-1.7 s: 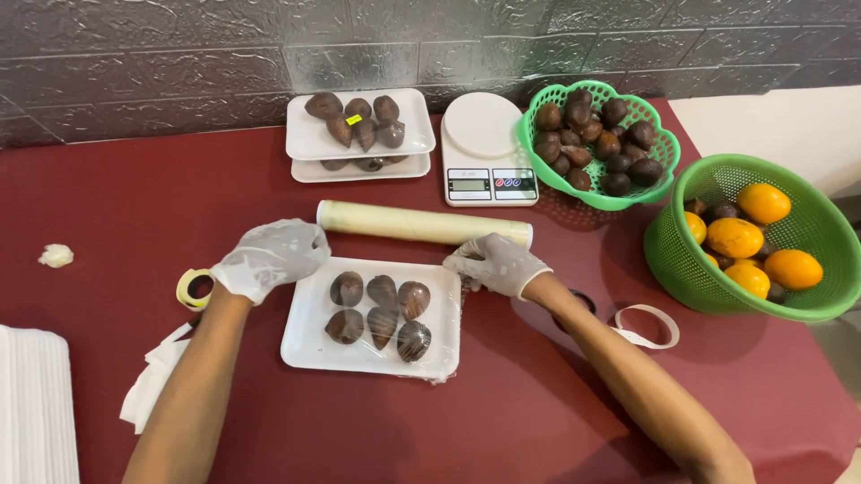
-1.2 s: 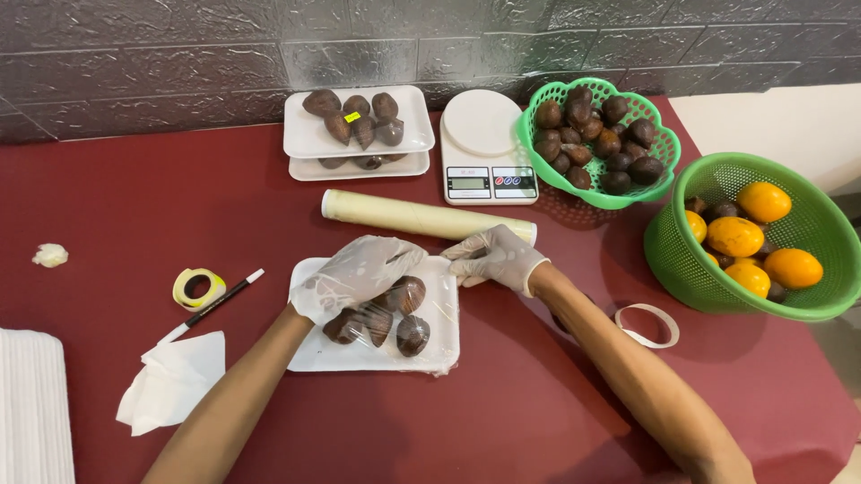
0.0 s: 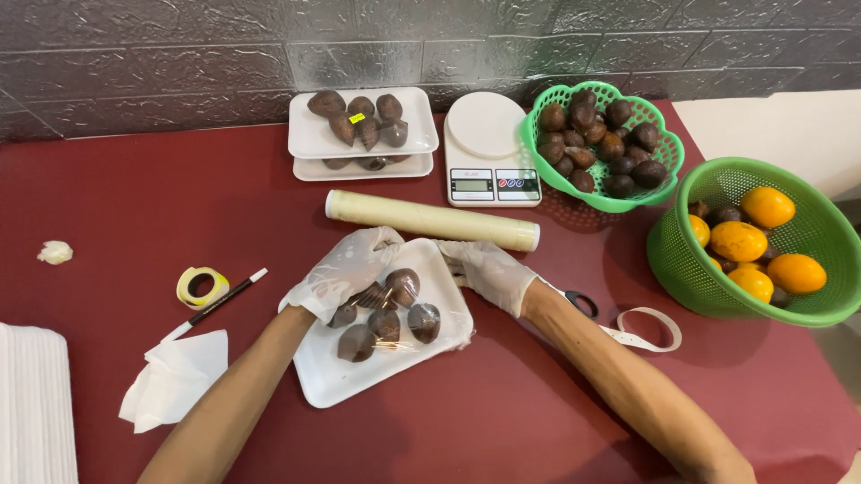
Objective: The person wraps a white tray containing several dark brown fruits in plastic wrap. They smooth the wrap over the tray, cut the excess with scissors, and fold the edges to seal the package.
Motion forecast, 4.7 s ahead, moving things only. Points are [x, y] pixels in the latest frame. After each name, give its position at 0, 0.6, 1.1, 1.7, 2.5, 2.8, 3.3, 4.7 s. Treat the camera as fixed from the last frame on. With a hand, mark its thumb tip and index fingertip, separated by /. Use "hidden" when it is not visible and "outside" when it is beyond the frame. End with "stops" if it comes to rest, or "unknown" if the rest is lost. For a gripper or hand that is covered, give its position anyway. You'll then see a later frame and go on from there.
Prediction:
plastic-wrapped white tray of six brown fruits: [378, 321] [388, 326] [386, 325] [390, 325] [387, 311] [390, 307] [392, 306] [399, 337]
left hand: [402, 250]/[408, 250] [428, 253]/[436, 250] [415, 244]/[422, 239] [413, 236]/[418, 235] [386, 218]/[393, 220] [383, 219]/[388, 220] [375, 216]/[381, 219] [405, 253]/[410, 248]
right hand: [431, 242]/[418, 246] [425, 260]/[419, 245] [439, 258]/[440, 252] [434, 258]/[428, 257] [447, 252]/[451, 244] [452, 244]/[459, 241] [459, 234]/[461, 243] [432, 261]/[426, 252]

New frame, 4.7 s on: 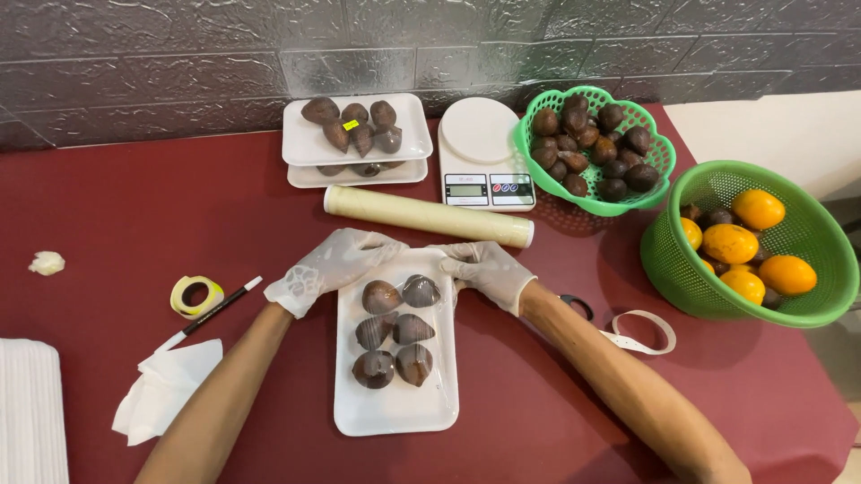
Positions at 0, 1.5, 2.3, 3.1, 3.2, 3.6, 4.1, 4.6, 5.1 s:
plastic-wrapped white tray of six brown fruits: [396, 342] [418, 332] [415, 344] [422, 335] [423, 337] [425, 341] [424, 349] [426, 349] [437, 341]
left hand: [402, 257]/[406, 251] [388, 250]/[394, 252] [409, 255]/[420, 247] [408, 244]/[416, 242] [411, 245]/[420, 242] [418, 250]/[425, 240] [418, 253]/[424, 240] [410, 241]/[419, 239] [385, 232]/[406, 243]
right hand: [428, 265]/[423, 256] [435, 250]/[432, 255] [426, 268]/[427, 269] [434, 259]/[430, 263] [429, 261]/[426, 265] [421, 266]/[418, 274] [423, 265]/[422, 277] [426, 267]/[425, 275] [430, 247]/[430, 262]

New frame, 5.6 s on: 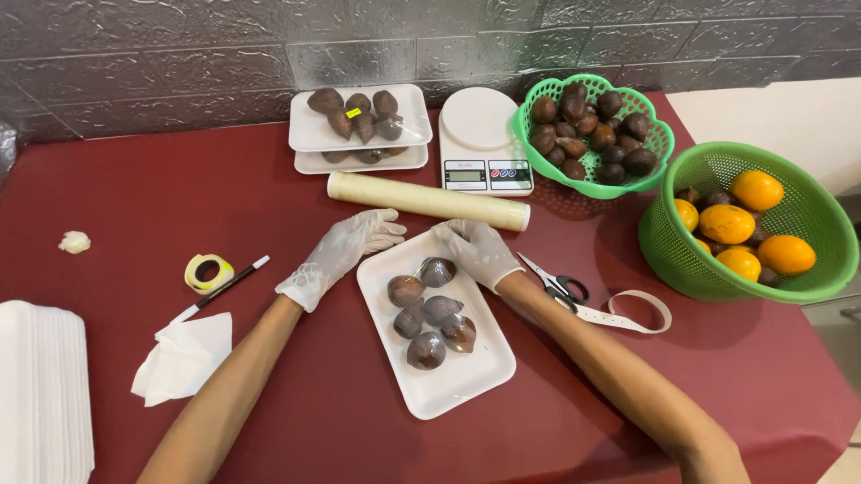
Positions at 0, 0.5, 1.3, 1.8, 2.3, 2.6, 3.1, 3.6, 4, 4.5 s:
left hand: [377, 219]/[392, 213] [418, 317]/[386, 248] [377, 293]/[350, 314] [408, 397]/[390, 417] [345, 320]/[355, 316] [348, 305]/[348, 276] [353, 293]/[351, 281] [354, 288]/[347, 278] [363, 283]/[352, 271] [374, 340]/[364, 356]
right hand: [436, 232]/[438, 236] [409, 268]/[397, 225] [415, 274]/[413, 243] [414, 272]/[410, 247] [461, 269]/[477, 256] [499, 279]/[511, 258] [499, 259]/[497, 260] [495, 251]/[499, 260] [497, 257]/[493, 253] [500, 256]/[498, 254]

